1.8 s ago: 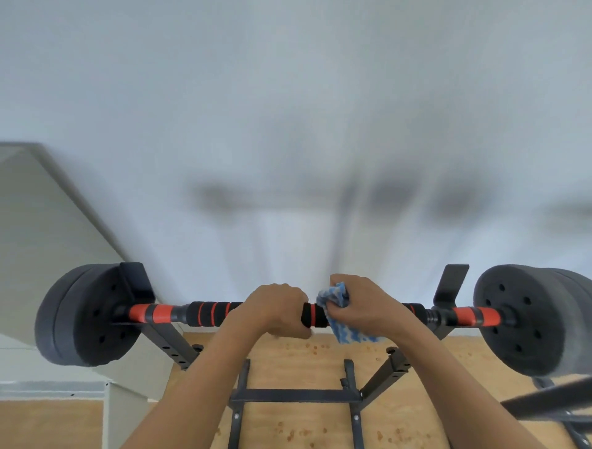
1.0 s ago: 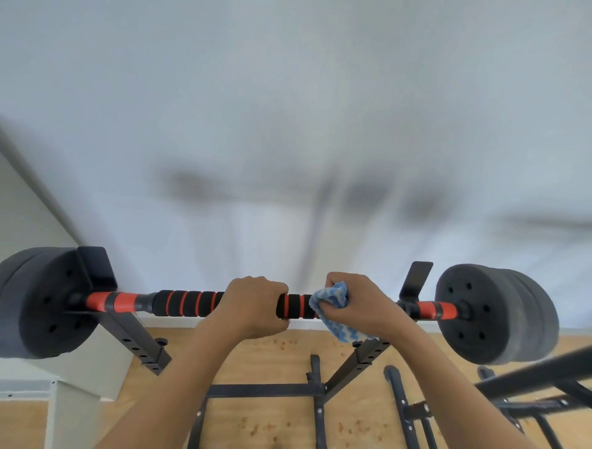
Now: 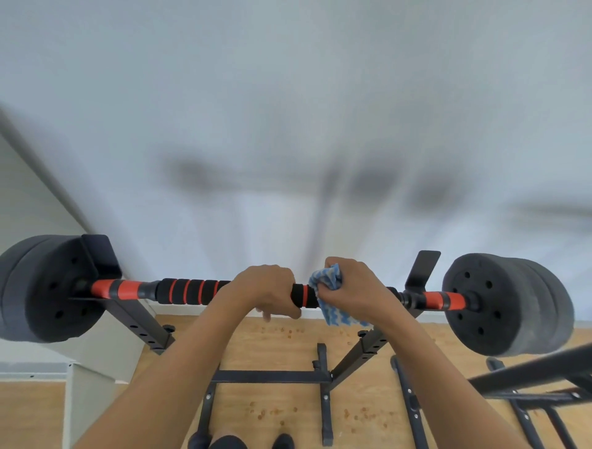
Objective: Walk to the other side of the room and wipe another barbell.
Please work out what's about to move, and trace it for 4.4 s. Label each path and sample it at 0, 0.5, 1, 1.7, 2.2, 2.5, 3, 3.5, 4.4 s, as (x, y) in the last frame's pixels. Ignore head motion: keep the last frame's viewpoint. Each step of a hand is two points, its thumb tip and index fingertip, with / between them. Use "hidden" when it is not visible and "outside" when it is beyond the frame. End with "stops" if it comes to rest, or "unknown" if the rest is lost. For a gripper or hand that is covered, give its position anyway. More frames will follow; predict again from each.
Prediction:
blue and white cloth: (331, 292) (328, 291) (328, 287) (329, 289) (331, 288) (327, 287) (349, 295) (344, 287) (345, 288)
left hand: (296, 313)/(288, 300) (278, 297)/(284, 297) (293, 295)/(284, 292) (295, 290)/(286, 293) (301, 305)/(288, 302) (291, 298)/(287, 296) (303, 300)/(300, 285) (300, 301)/(301, 297) (312, 298)/(309, 291)
right hand: (321, 284)/(333, 287) (320, 282)/(331, 287) (321, 278)/(331, 282) (321, 277)/(331, 284) (323, 281)/(337, 284) (321, 277)/(330, 285) (335, 290)/(347, 289) (336, 280)/(346, 283) (337, 281)/(346, 284)

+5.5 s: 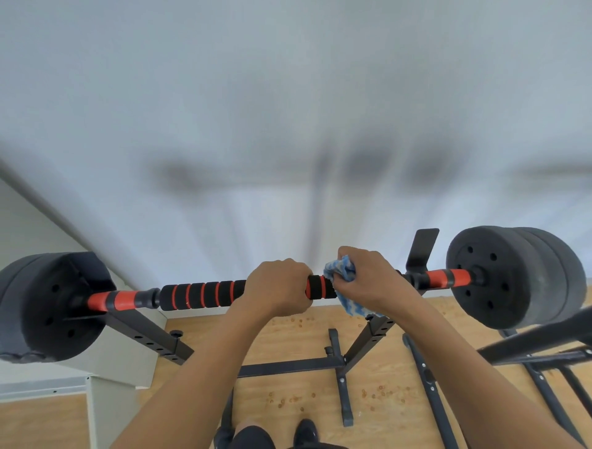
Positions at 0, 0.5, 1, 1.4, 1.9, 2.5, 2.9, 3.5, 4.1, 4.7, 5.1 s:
blue and white cloth: (343, 280) (345, 279) (342, 278) (384, 282) (365, 284) (360, 286) (359, 277) stops
left hand: (304, 290)/(302, 288) (316, 298)/(312, 290) (300, 291)/(305, 290) (341, 289)/(323, 276) (343, 291)/(327, 279) (329, 283)/(322, 287) (319, 276)/(327, 284) (322, 278)/(325, 283) (333, 279)/(326, 285) (323, 280)/(317, 284) (331, 287)/(323, 283)
right hand: (337, 273)/(347, 276) (338, 276)/(349, 275) (338, 271)/(345, 274) (374, 267)/(384, 274) (356, 286)/(363, 278) (351, 282)/(366, 277) (351, 265)/(360, 265) (353, 277)/(364, 271) (356, 269)/(366, 271) stops

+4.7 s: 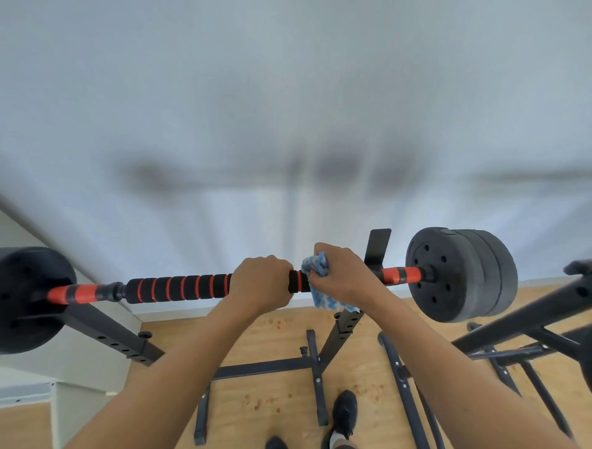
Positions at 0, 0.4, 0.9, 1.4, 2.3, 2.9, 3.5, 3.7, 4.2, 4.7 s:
blue and white cloth: (319, 278) (318, 276) (318, 274) (338, 283) (333, 276) (330, 279) (332, 275) (329, 271) (332, 276) (333, 277)
left hand: (283, 279)/(276, 283) (291, 285)/(283, 282) (279, 288)/(285, 287) (313, 291)/(302, 279) (308, 285)/(300, 277) (296, 289)/(295, 285) (308, 277)/(300, 281) (303, 282)/(302, 284) (306, 283)/(295, 286) (313, 286)/(303, 276)
right hand: (313, 269)/(322, 270) (310, 269)/(319, 268) (313, 268)/(321, 268) (327, 278)/(336, 278) (327, 269)/(335, 270) (325, 274)/(334, 267) (326, 269)/(334, 268) (324, 264)/(331, 262) (326, 270)/(333, 268) (327, 271)/(332, 269)

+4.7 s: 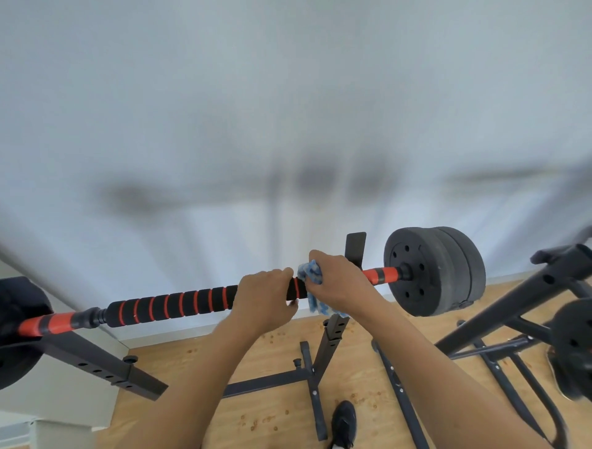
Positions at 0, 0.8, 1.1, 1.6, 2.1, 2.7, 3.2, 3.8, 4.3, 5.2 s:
blue and white cloth: (314, 282) (313, 282) (311, 283) (313, 282) (337, 273) (330, 277) (339, 280) (338, 280) (341, 281) (335, 285)
left hand: (296, 293)/(285, 284) (300, 303)/(284, 293) (283, 288)/(276, 290) (295, 301)/(286, 291) (288, 286)/(284, 286) (309, 291)/(295, 279) (312, 291)/(293, 282) (313, 290)/(294, 281) (309, 301)/(300, 292) (297, 298)/(292, 290)
right hand: (308, 277)/(312, 274) (307, 275)/(311, 275) (312, 276)/(313, 277) (310, 277)/(315, 277) (326, 256)/(333, 267) (315, 283)/(319, 276) (324, 280)/(324, 276) (322, 275)/(330, 275) (325, 276)/(334, 276) (325, 271)/(332, 273)

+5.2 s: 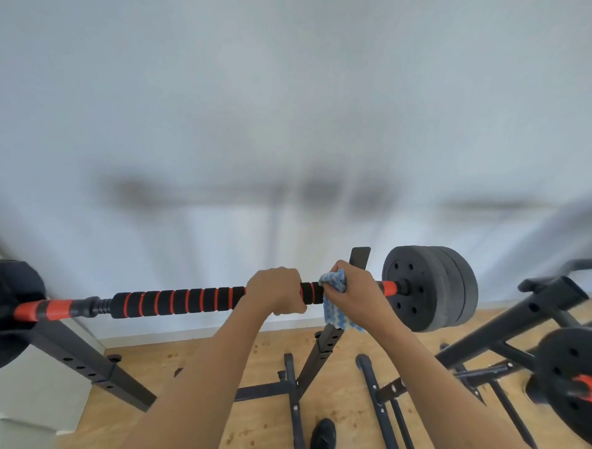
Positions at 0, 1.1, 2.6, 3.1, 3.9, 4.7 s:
blue and white cloth: (335, 295) (327, 285) (351, 293) (342, 289) (343, 300) (342, 296)
left hand: (296, 305)/(291, 297) (290, 302)/(291, 300) (332, 294)/(322, 282) (330, 299)/(306, 288) (311, 293)/(299, 288) (315, 296)/(309, 290)
right hand: (326, 281)/(333, 283) (326, 285)/(329, 284) (342, 281)/(343, 276) (334, 273)/(338, 278) (338, 285)/(345, 290) (336, 279)/(339, 283)

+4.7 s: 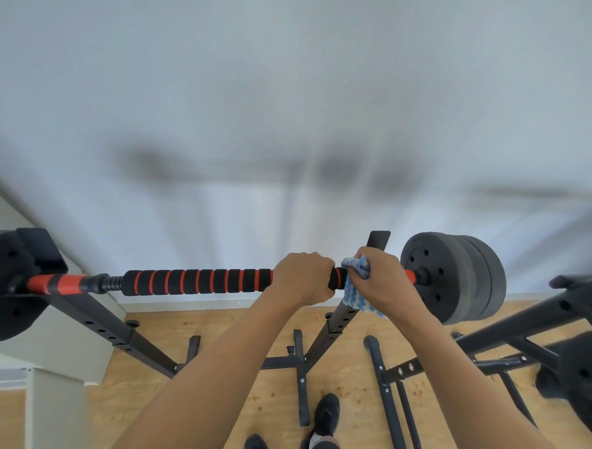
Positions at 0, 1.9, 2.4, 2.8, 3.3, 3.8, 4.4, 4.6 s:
blue and white cloth: (356, 281) (351, 280) (351, 277) (351, 275) (351, 286) (404, 279) (381, 269) (380, 268)
black and red barbell: (250, 280) (246, 281) (246, 281) (247, 280) (247, 279) (246, 279) (264, 279) (269, 277)
left hand: (328, 280)/(322, 273) (306, 285)/(315, 281) (331, 297)/(321, 290) unknown
right hand: (351, 264)/(354, 268) (365, 268)/(349, 263) unknown

